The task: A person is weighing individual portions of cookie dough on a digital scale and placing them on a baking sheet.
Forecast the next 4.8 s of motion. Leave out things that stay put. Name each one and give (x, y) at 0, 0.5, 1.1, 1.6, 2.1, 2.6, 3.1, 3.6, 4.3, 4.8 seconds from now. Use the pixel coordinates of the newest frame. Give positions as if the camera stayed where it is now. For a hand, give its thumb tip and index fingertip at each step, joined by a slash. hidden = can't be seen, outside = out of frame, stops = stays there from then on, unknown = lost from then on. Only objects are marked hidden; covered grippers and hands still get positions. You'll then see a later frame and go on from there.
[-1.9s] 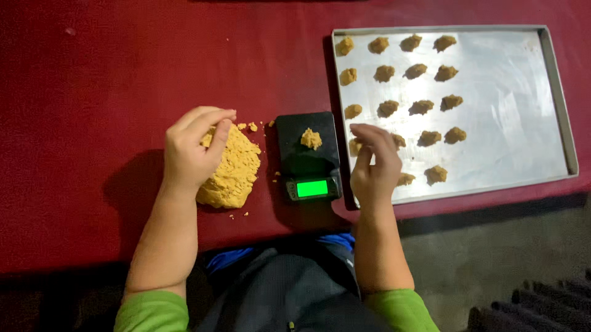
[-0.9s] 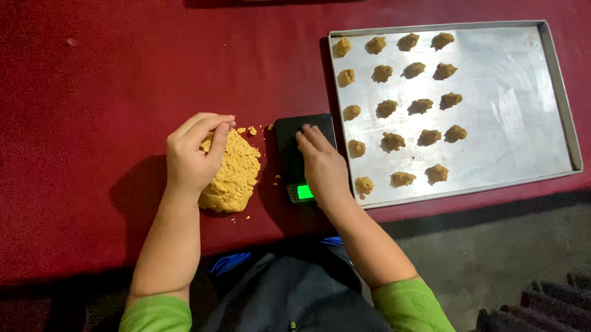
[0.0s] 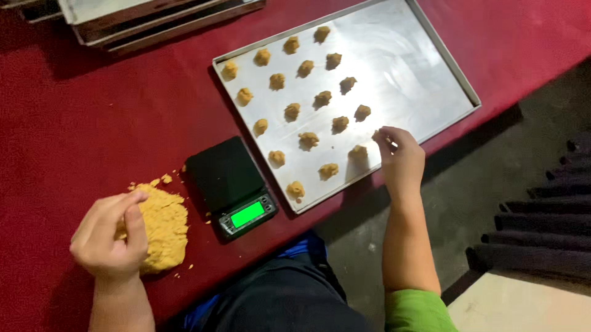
small cookie dough portion: (380, 137) hidden hidden (391, 135) hidden hidden hidden hidden (389, 145) (389, 145)
left hand: (127, 204)/(138, 196) (182, 191)/(191, 187) (179, 199)/(186, 196) (185, 199)/(190, 196) (206, 205)/(213, 199) (191, 201)/(197, 194) (182, 199)/(118, 162) (199, 206)/(203, 205) (88, 232)/(112, 198) (79, 250)/(116, 215)
right hand: (378, 136)/(379, 133) (377, 119)/(376, 109) (373, 113)/(380, 105) (383, 135)/(387, 128) (359, 109)/(349, 94) (339, 68)/(332, 50) (341, 83)/(333, 47) (333, 35)/(324, 30) (205, 168)/(191, 156) (154, 233)/(141, 227)

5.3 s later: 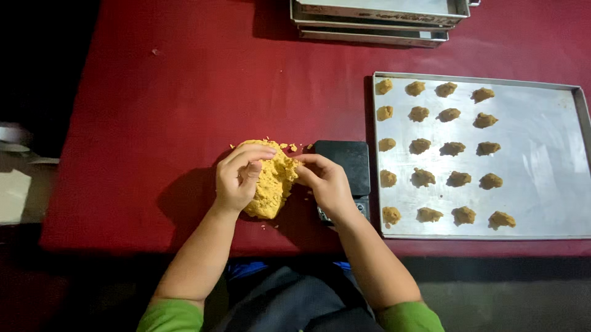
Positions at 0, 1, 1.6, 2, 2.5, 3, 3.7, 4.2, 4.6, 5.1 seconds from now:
small cookie dough portion: (291, 169) (345, 162) (349, 163) (349, 163) hidden hidden hidden (509, 93) (531, 94) (525, 98)
left hand: (259, 161)/(275, 156) (266, 163)/(274, 162) (249, 158)/(259, 158) (244, 153)/(254, 156) (245, 157)/(253, 159) (304, 197)/(297, 199) (415, 197)/(422, 188) (424, 187)/(431, 175) (421, 183)/(400, 197) (348, 182)/(351, 183)
right hand: (297, 169)/(296, 158) (360, 167)/(351, 156) (321, 182)/(316, 175) (297, 187)/(295, 178) (346, 171)/(338, 158) (352, 169)/(348, 160) (530, 95)/(526, 94) (525, 101)/(514, 102) (544, 97)/(536, 94) (405, 123)/(414, 130)

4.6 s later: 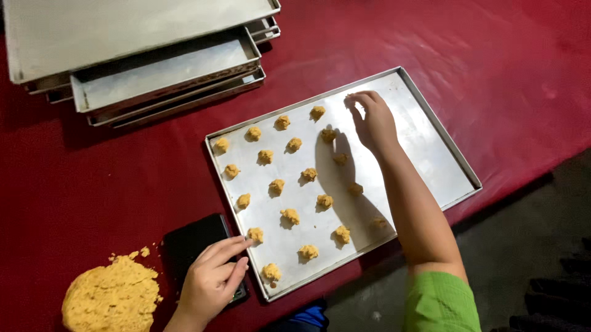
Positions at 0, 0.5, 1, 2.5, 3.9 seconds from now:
small cookie dough portion: hidden hidden (128, 312) (187, 263) (187, 263)
left hand: (246, 259)/(237, 279) (152, 308)/(161, 303) outside/(42, 299) outside/(44, 314) (12, 324)/(27, 312)
right hand: (352, 106)/(345, 105) (216, 199)/(227, 202) (111, 331)/(100, 311) (200, 262)/(190, 246) (135, 310)/(130, 309)

